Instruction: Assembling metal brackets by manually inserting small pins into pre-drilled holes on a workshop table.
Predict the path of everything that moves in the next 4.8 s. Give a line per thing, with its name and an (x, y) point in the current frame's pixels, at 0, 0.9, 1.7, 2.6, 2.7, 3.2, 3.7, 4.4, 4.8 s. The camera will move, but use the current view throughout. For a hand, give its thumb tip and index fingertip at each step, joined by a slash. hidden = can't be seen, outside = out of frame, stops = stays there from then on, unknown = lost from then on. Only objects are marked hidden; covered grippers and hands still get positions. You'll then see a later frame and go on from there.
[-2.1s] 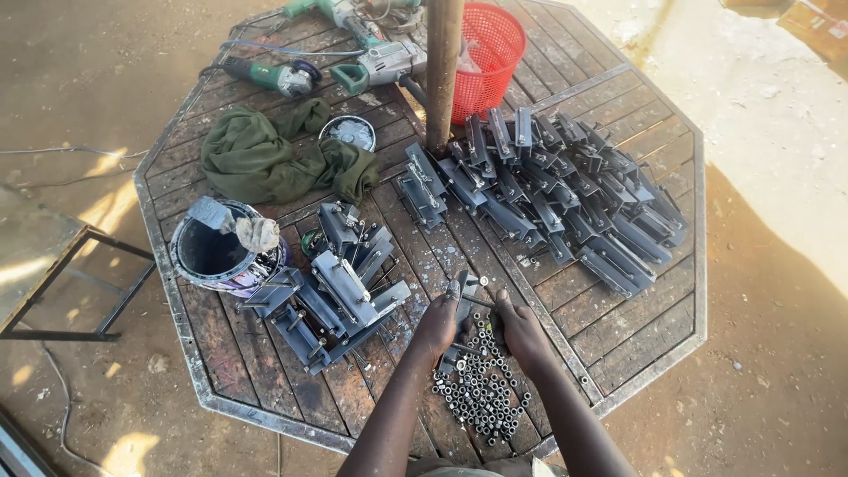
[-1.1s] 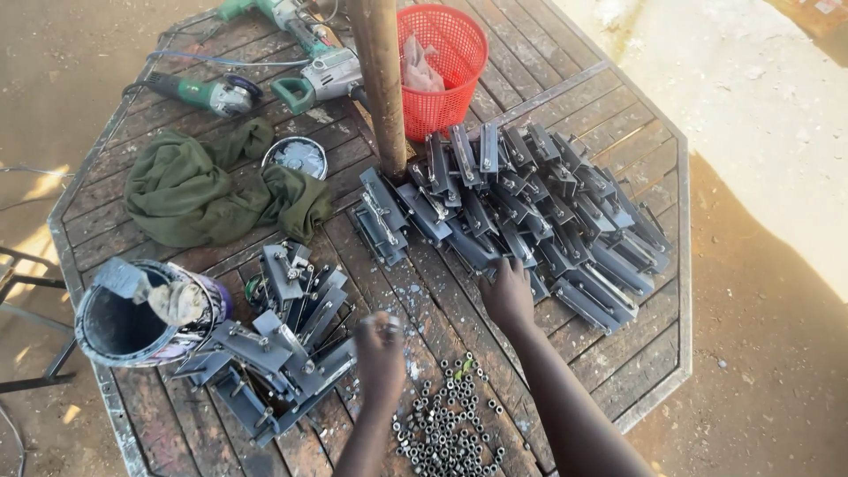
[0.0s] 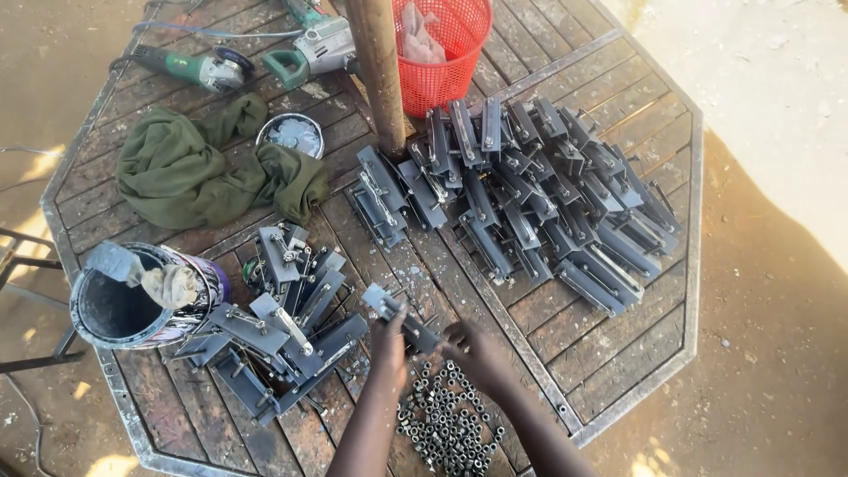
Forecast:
grey metal bracket with bolts: (403, 322) (385, 360) (411, 379) (410, 386) (411, 387) (419, 407) (405, 402) (408, 395) (410, 393)
small steel nut: hidden hidden (469, 417) (460, 434) (461, 432) (460, 425) (458, 417) (469, 419) (460, 424)
left hand: (405, 308)/(402, 312) (376, 341)/(387, 341) (403, 356)/(433, 361) (399, 354)/(431, 376) (401, 355)/(431, 379) (412, 372)/(441, 396) (387, 362)/(422, 392) (393, 356)/(426, 386) (395, 355)/(428, 382)
right hand: (442, 351)/(444, 338) (454, 404)/(449, 401) (469, 423)/(464, 415) (454, 442)/(460, 416) (456, 439)/(458, 417) (475, 422)/(458, 446) (476, 446)/(476, 417) (472, 423)/(460, 403) (459, 428)/(448, 407)

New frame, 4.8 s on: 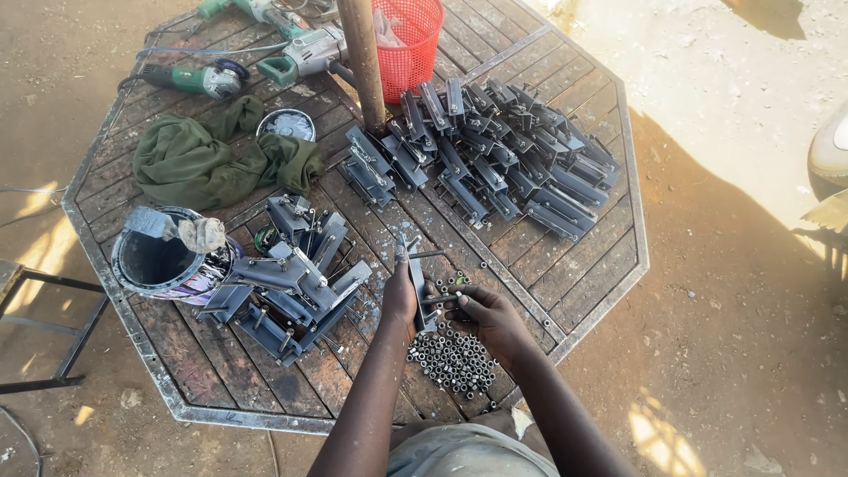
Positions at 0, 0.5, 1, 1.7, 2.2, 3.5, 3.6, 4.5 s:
left hand: (402, 253)/(431, 276) (406, 249)/(435, 276) (401, 244)/(435, 273) (403, 248)/(433, 272) (409, 247)/(439, 272) (385, 260)/(413, 274) (391, 262)/(416, 275) (400, 259)/(412, 275)
right hand: (460, 297)/(450, 288) (464, 292)/(456, 306) (462, 290)/(459, 296) (457, 298)/(453, 291) (455, 291)/(456, 298) (458, 293)/(452, 281) (453, 297)/(451, 284) (449, 310)/(440, 299)

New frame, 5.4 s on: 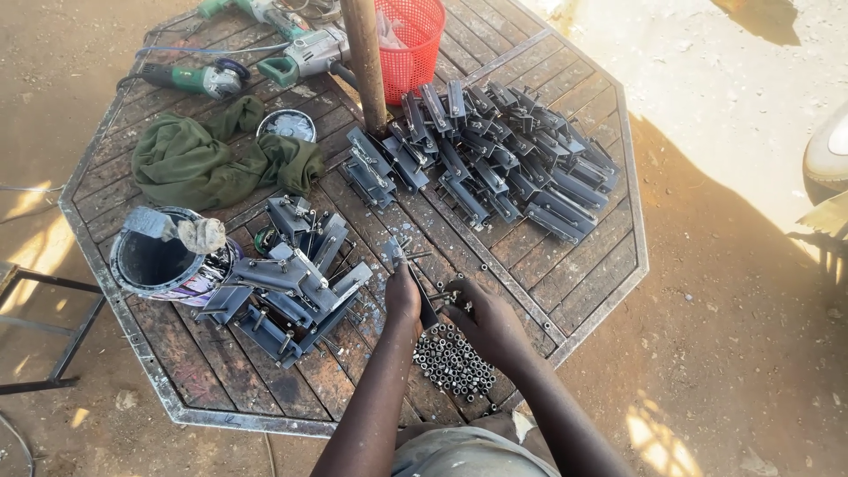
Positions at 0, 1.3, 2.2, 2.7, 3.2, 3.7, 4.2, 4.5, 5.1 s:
grey metal bracket with bolts: (413, 285) (421, 287) (419, 284) (414, 292) (415, 288) (412, 290) (426, 314) (441, 330) (442, 331)
left hand: (399, 259)/(415, 275) (412, 262)/(424, 282) (410, 260)/(427, 276) (397, 264)/(421, 287) (404, 269)/(424, 278) (398, 262)/(421, 278) (418, 288)/(438, 302) (438, 299)/(460, 320) (444, 296)/(462, 323)
right hand: (447, 308)/(446, 289) (449, 300)/(458, 318) (445, 314)/(449, 306) (478, 348)/(453, 334) (465, 341)/(448, 333) (462, 351)/(455, 337) (481, 296)/(478, 296) (480, 303)/(485, 300) (486, 298)/(484, 309)

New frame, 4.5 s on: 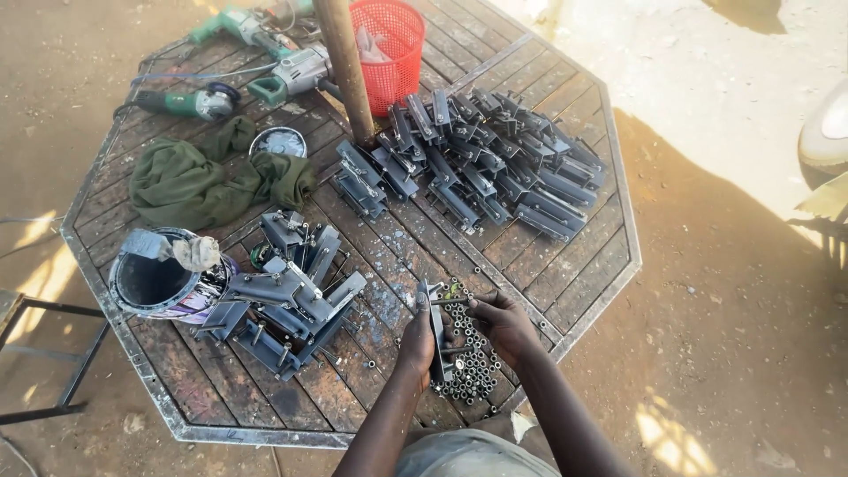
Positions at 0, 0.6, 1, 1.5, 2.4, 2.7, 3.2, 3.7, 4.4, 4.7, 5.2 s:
grey metal bracket with bolts: (433, 331) (435, 333) (436, 334) (439, 335) (431, 331) (433, 332) (435, 334) (444, 326) (446, 310) stops
small steel nut: (472, 302) (475, 303) (473, 303) (481, 304) (503, 306) (492, 284) (477, 278) (463, 292) stops
left hand: (429, 301)/(452, 321) (434, 298)/(455, 324) (428, 293)/(453, 325) (436, 298)/(458, 325) (429, 295)/(446, 316) (430, 301)/(448, 320) (438, 303)/(452, 324) (443, 304)/(450, 324) (451, 295)/(447, 318) stops
right hand: (471, 303)/(476, 300) (477, 298)/(475, 309) (471, 303)/(471, 300) (486, 287)/(474, 312) (503, 313)/(506, 297) (497, 290)/(488, 281) (484, 289)/(477, 275) (466, 302)/(463, 285) (467, 299)/(471, 287) (467, 292)/(468, 287) (465, 298)/(464, 283)

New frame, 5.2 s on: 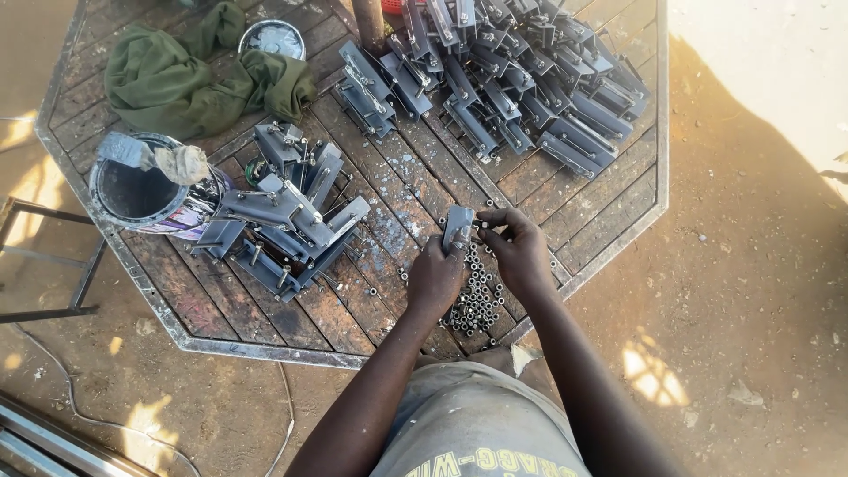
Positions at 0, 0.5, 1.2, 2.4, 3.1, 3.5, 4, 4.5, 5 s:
grey metal bracket with bolts: (456, 241) (461, 241) (457, 236) (458, 238) (455, 237) (455, 238) (373, 205) (263, 179) (277, 147)
left hand: (462, 229)/(454, 250) (468, 231)/(459, 254) (460, 224)/(454, 247) (457, 230)/(452, 250) (453, 228)/(450, 247) (454, 231)/(451, 249) (385, 208)/(382, 221) (278, 186)/(257, 186) (435, 202)/(420, 193)
right hand: (477, 233)/(478, 216) (495, 216)/(478, 248) (480, 231)/(495, 220) (478, 232)/(488, 220) (480, 225)/(482, 245) (485, 214)/(484, 228) (485, 218)/(480, 230) (497, 225)/(491, 233) (514, 166)/(520, 166)

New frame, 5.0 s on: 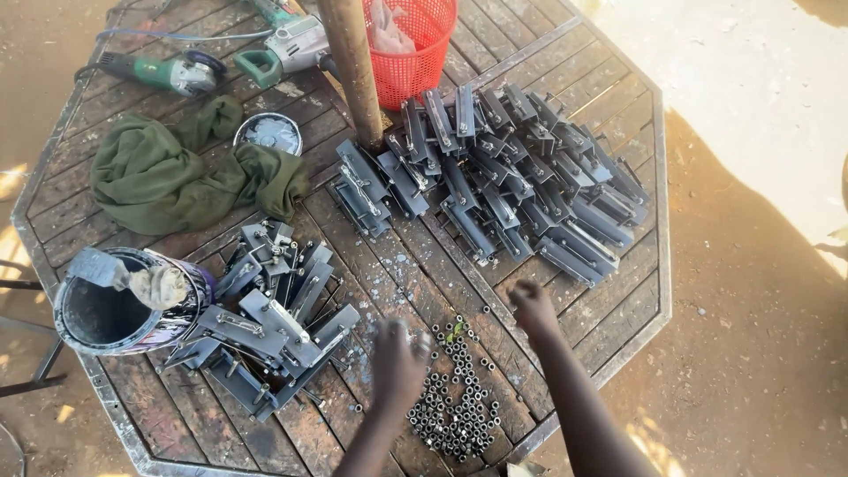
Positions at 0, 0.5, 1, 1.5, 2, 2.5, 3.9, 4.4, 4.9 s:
grey metal bracket with bolts: (514, 241) (512, 241) (512, 272) (450, 332) (419, 349) (428, 351) (429, 353) (432, 355) (409, 374)
grey metal bracket with bolts: (501, 208) (501, 208) (500, 216) (489, 234) stops
small steel nut: hidden hidden hidden hidden (459, 370) (474, 388) (471, 404) (476, 402) hidden
left hand: (425, 335)/(409, 322) (440, 343)/(433, 338) (463, 330)/(462, 330) (458, 302)/(464, 328) (391, 333)/(411, 337) (404, 334)/(409, 334) (409, 335)/(420, 338) (410, 338)/(416, 338) (388, 355)/(409, 363)
right hand: (509, 291)/(515, 286) (528, 239)/(527, 250) (526, 296)/(523, 292) (478, 361)/(469, 360) (488, 370)/(476, 358) (471, 393)/(474, 378) (472, 399)/(469, 398) (481, 385)/(470, 412) (464, 435)/(500, 413)

